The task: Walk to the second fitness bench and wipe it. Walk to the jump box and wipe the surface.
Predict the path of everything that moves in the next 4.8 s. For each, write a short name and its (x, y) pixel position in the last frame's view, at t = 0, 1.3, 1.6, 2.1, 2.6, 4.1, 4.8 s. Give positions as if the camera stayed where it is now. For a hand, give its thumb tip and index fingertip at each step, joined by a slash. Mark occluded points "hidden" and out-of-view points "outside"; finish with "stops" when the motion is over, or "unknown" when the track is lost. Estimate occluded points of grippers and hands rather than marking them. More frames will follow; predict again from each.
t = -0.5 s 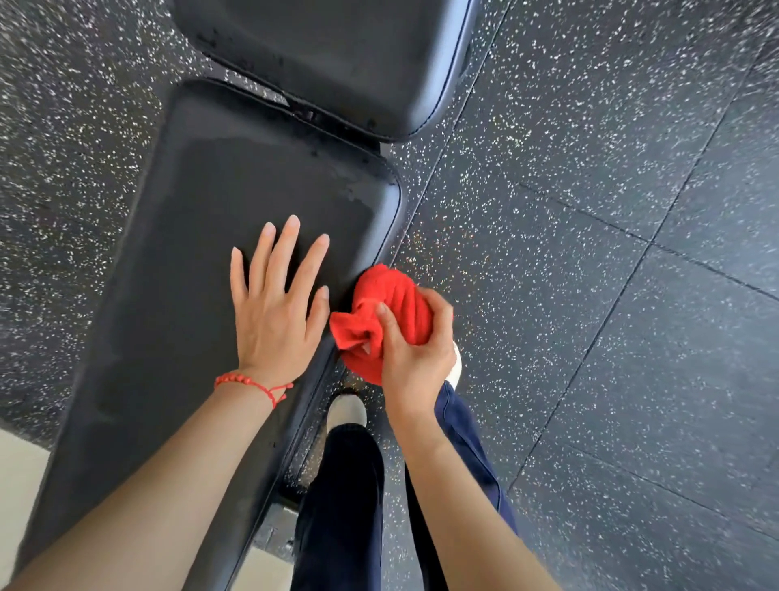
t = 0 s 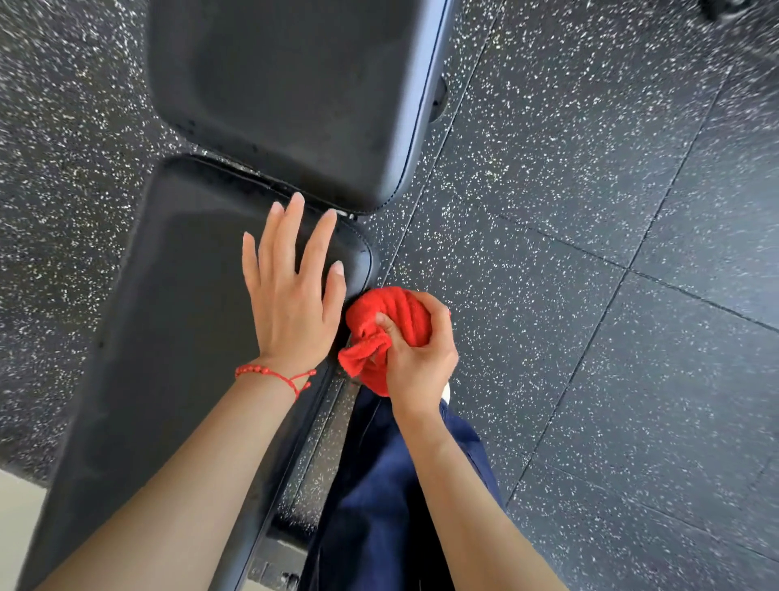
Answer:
red cleaning cloth: (385, 335) (466, 92) outside outside outside hidden hidden
left hand: (332, 259)/(326, 213) outside outside outside outside unknown
right hand: (375, 309)/(407, 291) (464, 57)/(517, 34) outside outside outside unknown

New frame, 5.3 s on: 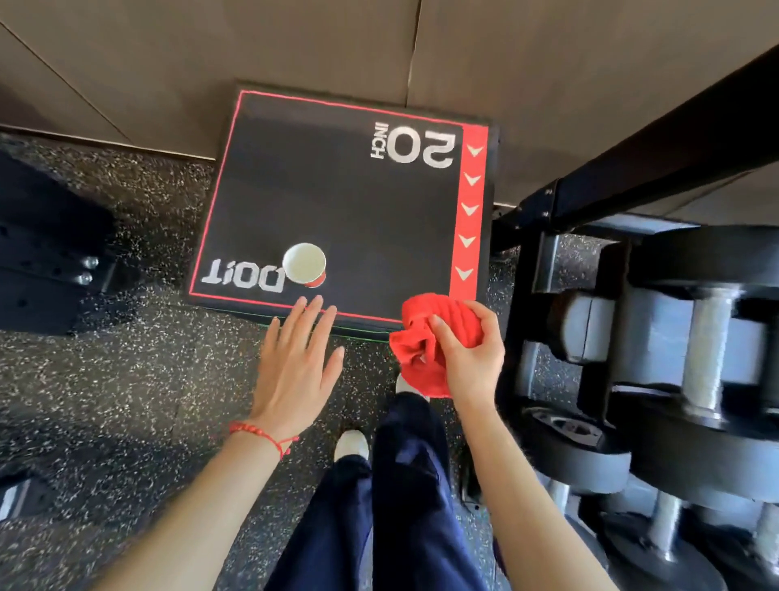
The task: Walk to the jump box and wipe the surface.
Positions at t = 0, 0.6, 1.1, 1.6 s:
red cleaning cloth: (435, 340) (428, 278) (441, 282) (444, 280)
left hand: (339, 346)/(327, 317) (390, 274)/(378, 262) (413, 281)/(401, 271) (412, 287)/(402, 273)
right hand: (431, 317)/(458, 300) (423, 267)/(438, 254) (442, 274)/(453, 260) (450, 269)/(464, 259)

